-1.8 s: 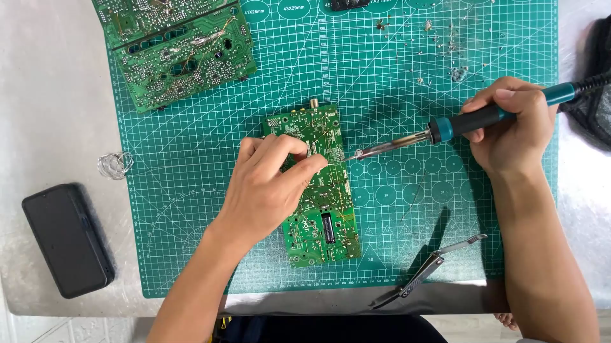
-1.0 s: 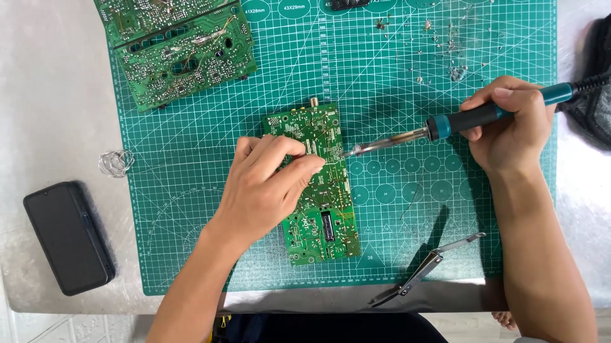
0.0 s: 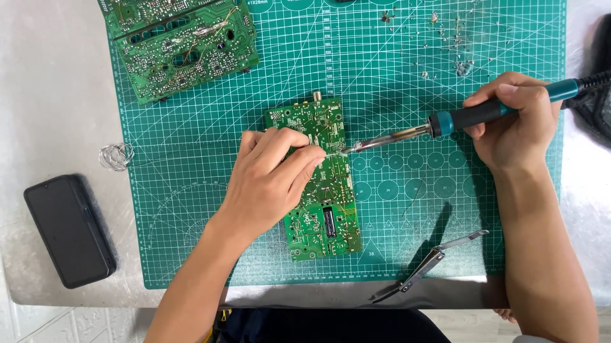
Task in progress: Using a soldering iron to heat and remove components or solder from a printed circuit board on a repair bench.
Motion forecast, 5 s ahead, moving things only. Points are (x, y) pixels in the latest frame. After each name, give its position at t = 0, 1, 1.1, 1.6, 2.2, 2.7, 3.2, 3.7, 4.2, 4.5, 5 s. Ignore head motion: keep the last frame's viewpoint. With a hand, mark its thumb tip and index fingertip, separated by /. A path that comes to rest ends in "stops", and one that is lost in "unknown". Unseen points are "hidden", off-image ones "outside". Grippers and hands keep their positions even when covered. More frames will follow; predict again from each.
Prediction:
left hand: (319, 154)/(317, 158) (323, 162)/(321, 165) (323, 160)/(322, 164) (313, 153)/(316, 160) (309, 150)/(319, 157) (310, 148)/(322, 157) (315, 151)/(324, 159) (310, 145)/(320, 154) (307, 144)/(318, 150) (310, 146)/(320, 153) (304, 145)/(317, 156)

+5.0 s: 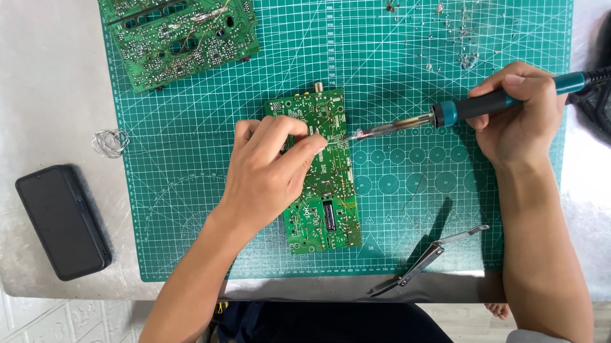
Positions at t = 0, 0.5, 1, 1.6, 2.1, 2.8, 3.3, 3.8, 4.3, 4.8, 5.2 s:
teal and black soldering iron: (467, 109) (468, 109) (469, 109) (470, 106) (471, 111) (470, 105) (474, 97) (472, 98) (466, 102) stops
coiled solder wire: (111, 143) (109, 143) (104, 142) (113, 140) (113, 141) (112, 142) (95, 146) (91, 147) (85, 148) stops
left hand: (306, 137)/(319, 148) (318, 146)/(320, 142) (310, 146)/(313, 142) (312, 146)/(321, 146) (308, 144)/(318, 149) (312, 143)/(317, 145) (302, 139)/(306, 137) stops
right hand: (510, 80)/(478, 94) (509, 83)/(480, 95) (511, 83)/(484, 94) (513, 78)/(483, 93) (512, 81)/(482, 96) (513, 80)/(482, 93) (517, 74)/(489, 88) (518, 72)/(488, 90) (509, 79)/(478, 91) stops

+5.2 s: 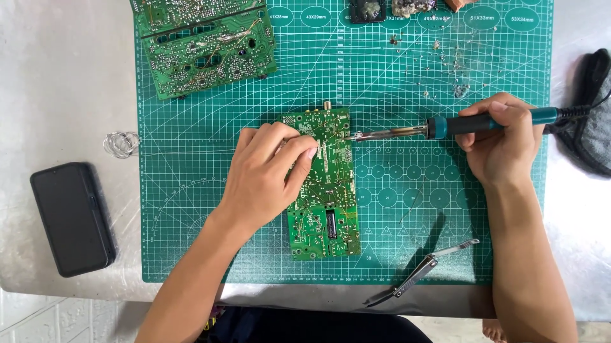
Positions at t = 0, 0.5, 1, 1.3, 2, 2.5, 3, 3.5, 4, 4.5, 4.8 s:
teal and black soldering iron: (456, 125) (458, 124) (457, 124) (462, 120) (494, 64) (493, 65) (495, 65) (501, 65) (494, 64) stops
coiled solder wire: (121, 144) (119, 144) (120, 144) (118, 145) (113, 148) (115, 149) (114, 150) stops
right hand: (494, 106)/(470, 117) (496, 104)/(470, 116) (494, 105)/(471, 115) (503, 101)/(475, 114) (527, 81)/(509, 61) (521, 81)/(506, 62) (524, 82)/(510, 61) (532, 81)/(515, 61) (522, 79)/(509, 60) stops

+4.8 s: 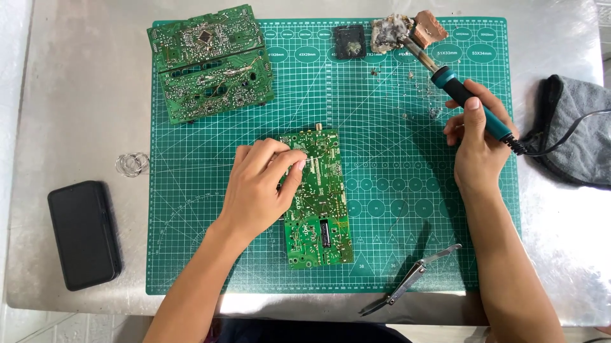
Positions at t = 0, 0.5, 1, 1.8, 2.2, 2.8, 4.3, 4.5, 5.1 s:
teal and black soldering iron: (453, 88) (464, 85) (461, 108) (433, 137) (434, 140) (434, 139) (432, 137) (431, 139) (423, 139)
left hand: (300, 163)/(304, 162) (297, 164)/(302, 160) (295, 161)/(299, 158) (298, 163)/(301, 159) (296, 160)/(301, 161) (298, 161)/(301, 159) (296, 160)/(301, 161) (298, 161)/(299, 160) (290, 158)/(292, 159)
right hand: (475, 101)/(466, 83) (492, 102)/(479, 84) (512, 101)/(469, 106) (469, 116)/(441, 133) (467, 118)/(442, 136) (465, 119)/(443, 135) (464, 118)/(439, 130) (461, 119)/(438, 131) (462, 121)/(432, 130)

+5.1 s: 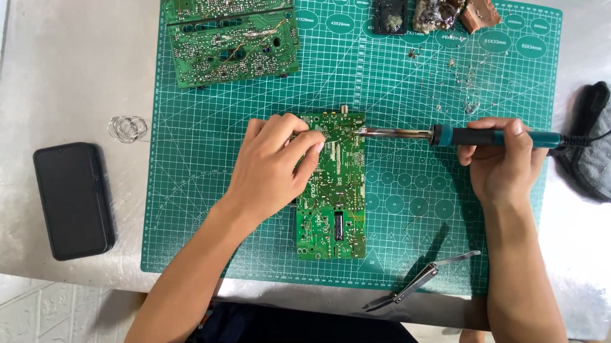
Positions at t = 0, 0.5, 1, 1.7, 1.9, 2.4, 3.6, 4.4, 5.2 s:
teal and black soldering iron: (462, 136) (455, 137) (444, 119) stops
coiled solder wire: (127, 129) (118, 130) (143, 121) (139, 109) (135, 112) (120, 105) (106, 106) (113, 106) (125, 107)
left hand: (316, 142)/(319, 144) (313, 136)/(316, 137) (314, 133)/(316, 135) (317, 135)/(319, 134) (313, 136)/(316, 138) (287, 137)/(290, 143) (286, 151)/(287, 157) (288, 144)/(285, 153) (296, 151)/(293, 158)
right hand: (513, 122)/(473, 127) (465, 130)/(468, 127) (462, 104)/(453, 125) (479, 100)/(462, 115) (478, 100)/(460, 115) (474, 100)/(459, 114) stops

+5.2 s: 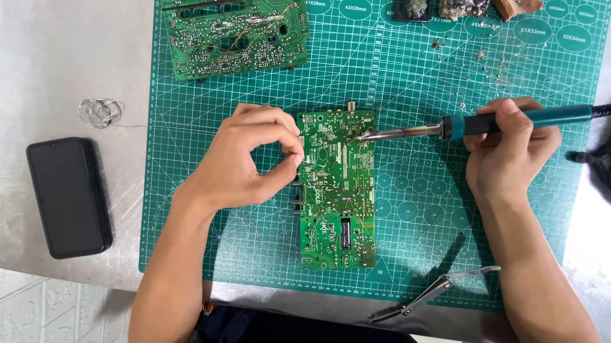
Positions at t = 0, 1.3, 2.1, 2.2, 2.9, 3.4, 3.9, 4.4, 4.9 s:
teal and black soldering iron: (475, 125) (476, 122) (479, 123) (480, 122) (460, 129) (462, 129) (450, 136) (456, 132) (466, 127)
coiled solder wire: (101, 112) (96, 114) (91, 115) (92, 115) (91, 116) (88, 115) (73, 116) (76, 116) (79, 116)
left hand: (299, 160)/(296, 168) (305, 148)/(306, 155) (300, 145)/(302, 152) (301, 146)/(302, 153) (302, 145)/(303, 152) (300, 151)/(297, 161) (287, 150)/(289, 159) (291, 154)/(294, 158) (293, 159)/(294, 163)
right hand: (505, 101)/(486, 118) (507, 102)/(486, 120) (509, 103)/(489, 120) (509, 104)/(489, 122) (489, 111)/(471, 119) (490, 110)/(473, 120) (475, 121)/(461, 125) (482, 115)/(467, 122) (497, 109)/(476, 119)

